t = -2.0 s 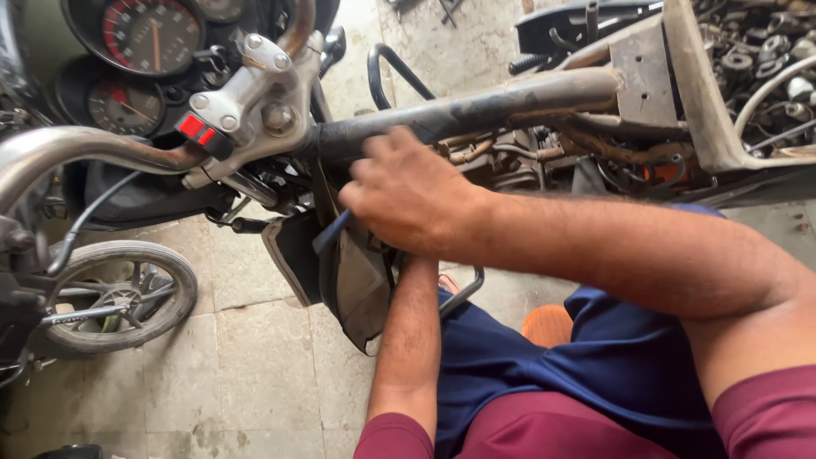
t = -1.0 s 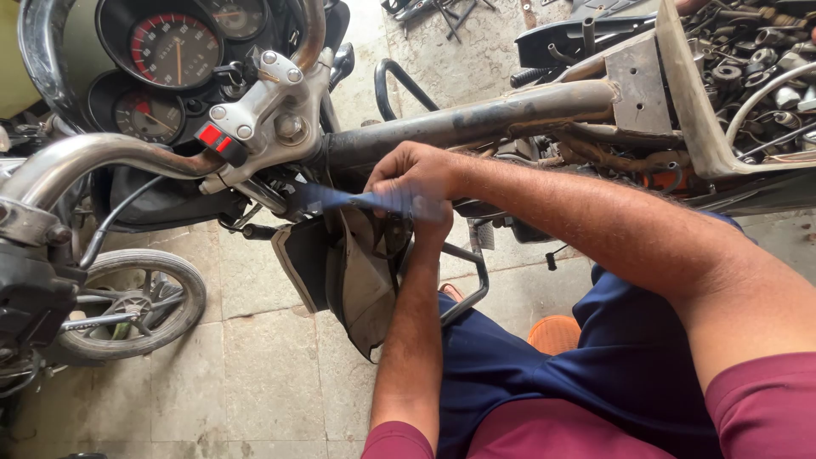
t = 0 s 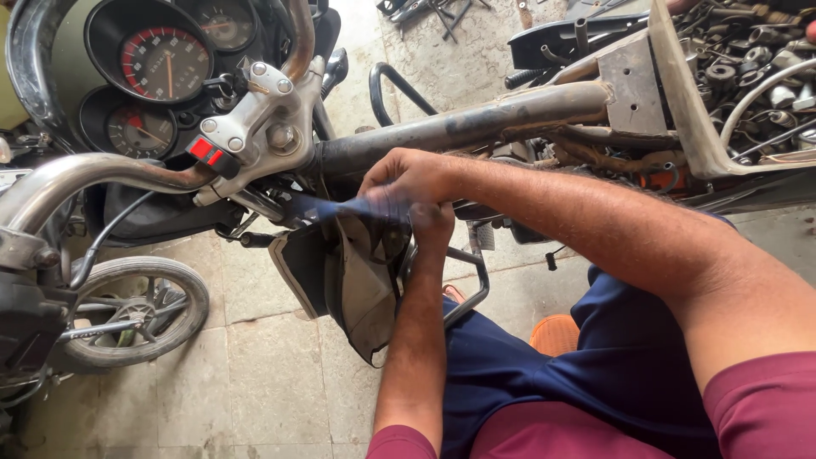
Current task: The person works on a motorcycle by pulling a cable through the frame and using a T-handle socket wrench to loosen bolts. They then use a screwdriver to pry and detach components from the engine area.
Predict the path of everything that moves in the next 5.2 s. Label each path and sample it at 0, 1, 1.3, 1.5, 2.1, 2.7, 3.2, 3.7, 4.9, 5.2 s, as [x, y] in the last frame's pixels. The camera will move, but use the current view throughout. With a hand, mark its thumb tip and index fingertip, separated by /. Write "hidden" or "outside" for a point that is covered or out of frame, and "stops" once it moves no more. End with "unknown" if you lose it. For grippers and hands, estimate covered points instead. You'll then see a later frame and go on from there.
blue T-handle socket wrench: [361, 208] [366, 124] [398, 119] [408, 234] [400, 280] [432, 263] [424, 279] [444, 267] [594, 178] [601, 184]
thin rubber cable: hidden hidden hidden hidden hidden hidden hidden hidden [510, 151] [507, 174]
left hand: [443, 190]/[438, 187] [442, 188]/[439, 189] [428, 237]/[430, 233] [410, 291]/[416, 285] [450, 323]/[453, 324] [470, 304]/[473, 282] [462, 319]/[463, 294] [473, 312]/[469, 313] [457, 170]/[461, 174] [471, 193]/[481, 190]
right hand: [371, 209]/[366, 209] [374, 133]/[358, 155] [408, 125]/[394, 148] [393, 223]/[392, 226] [462, 343]/[436, 331] [632, 81]/[640, 74] [651, 84]/[655, 85] [551, 164]/[512, 112] [571, 158]/[591, 162] [579, 163]/[593, 164]

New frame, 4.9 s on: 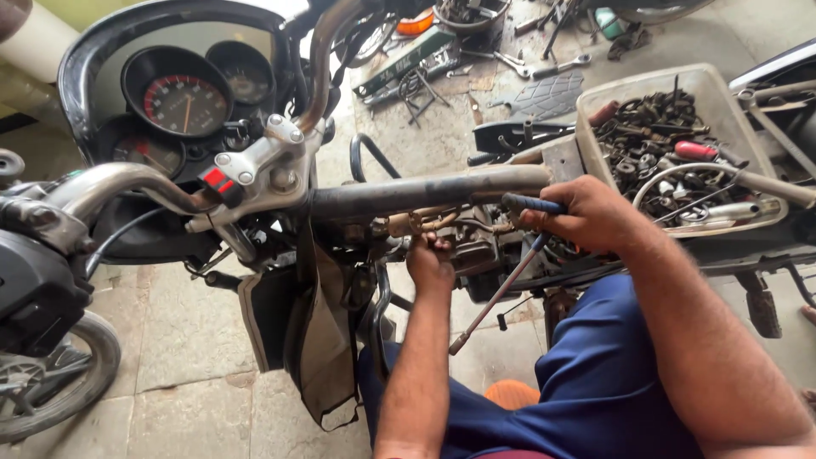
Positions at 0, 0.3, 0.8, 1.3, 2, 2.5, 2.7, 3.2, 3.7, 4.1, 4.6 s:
blue T-handle socket wrench: [541, 240] [546, 245] [548, 240] [553, 248] [550, 257] [548, 258] [549, 261] [549, 265] [535, 257] [481, 192] [427, 172]
thin rubber cable: [467, 223] [467, 239] [468, 241] [486, 248] [487, 243] [489, 251] [490, 258] [499, 268] hidden hidden hidden
left hand: [421, 235]/[424, 239] [435, 253]/[444, 252] [433, 248]/[440, 248] [463, 269]/[466, 285] [469, 256]/[475, 275] [488, 286]/[481, 297] [502, 314]/[487, 308] [501, 331]/[496, 322] [486, 308]/[485, 291] [452, 262]/[448, 240] [464, 234]/[464, 225]
right hand: [524, 223]/[537, 228] [529, 226]/[539, 230] [533, 217]/[549, 230] [533, 230]/[551, 239] [532, 240]/[559, 245] [530, 243]/[562, 246] [529, 247]/[559, 248] [528, 253]/[556, 249] [525, 265]/[548, 249] [451, 205]/[502, 186] [385, 197]/[421, 174]

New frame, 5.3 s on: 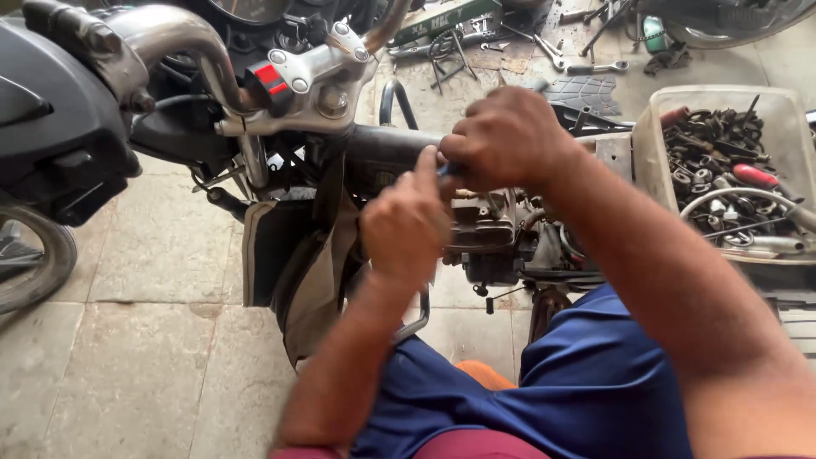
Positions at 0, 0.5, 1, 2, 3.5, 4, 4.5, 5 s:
blue T-handle socket wrench: [446, 170] [458, 156] [442, 174] [448, 191] [445, 169] [456, 168] [451, 159] [462, 172]
left hand: [456, 179]/[426, 148] [393, 217]/[397, 180] [424, 178]/[379, 141] [432, 120]/[429, 92] [472, 197]/[469, 177] [470, 203]/[470, 210] [478, 196]/[474, 190] [473, 201]/[472, 201]
right hand: [431, 157]/[465, 141] [427, 162]/[453, 149] [434, 185]/[422, 151] [440, 210]/[419, 194] [439, 121]/[437, 173] [461, 123]/[439, 168] [465, 133]/[442, 161] [464, 144]/[452, 158]

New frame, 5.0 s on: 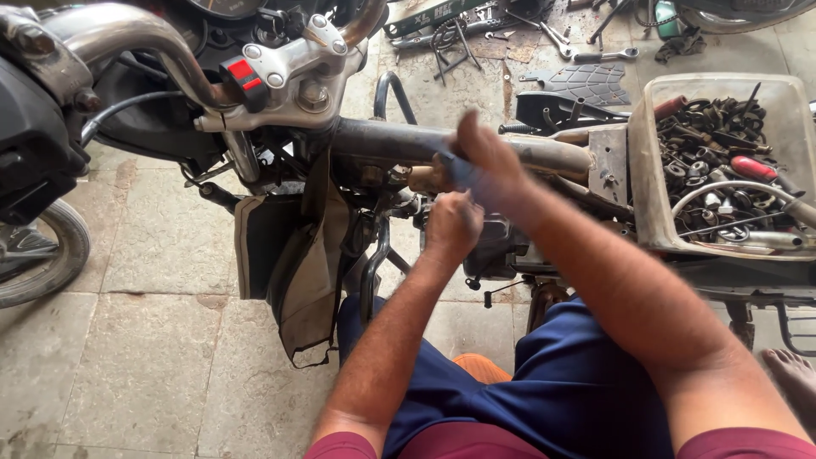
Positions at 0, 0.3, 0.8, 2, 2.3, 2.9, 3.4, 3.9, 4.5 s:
blue T-handle socket wrench: [459, 170] [436, 146] [432, 163] [436, 163] [436, 175] [434, 155] [439, 163] [471, 147] [453, 148]
left hand: [472, 198]/[471, 198] [471, 196]/[469, 200] [478, 199]/[476, 203] [479, 195]/[473, 196] [481, 200]/[478, 206] [481, 198]/[473, 199] [476, 217]/[473, 201] [484, 219]/[493, 203] [473, 212]/[491, 204]
right hand: [459, 142]/[449, 156] [459, 140]/[438, 150] [458, 154]/[427, 149] [447, 141]/[424, 141] [445, 144]/[446, 173] [446, 163]/[435, 153] [454, 153]/[434, 141] [472, 126]/[451, 144] [457, 138]/[440, 141]

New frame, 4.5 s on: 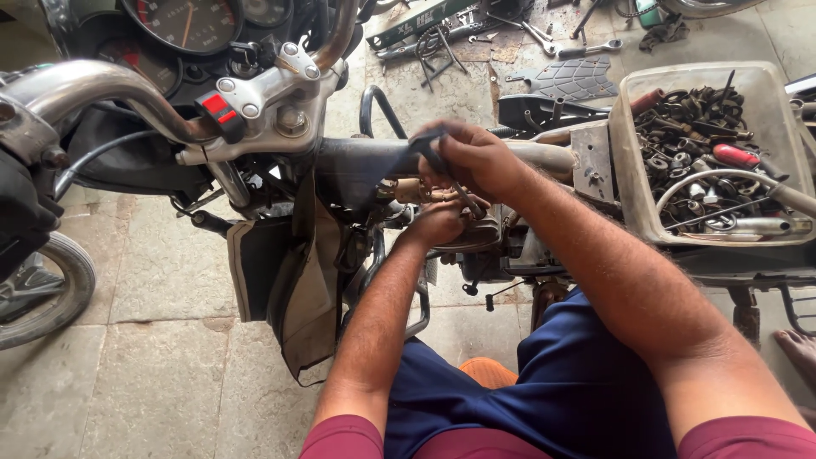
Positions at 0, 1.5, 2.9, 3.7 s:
blue T-handle socket wrench: [433, 153] [592, 53] [429, 332] [389, 315]
small metal bolt: hidden [455, 229] [568, 158] hidden
left hand: [464, 213]/[481, 203] [449, 239]/[452, 222] [566, 167]/[569, 151] [659, 182]/[666, 163]
right hand: [437, 144]/[421, 147] [614, 36]/[582, 47] [458, 388]/[440, 402] [448, 404]/[435, 406]

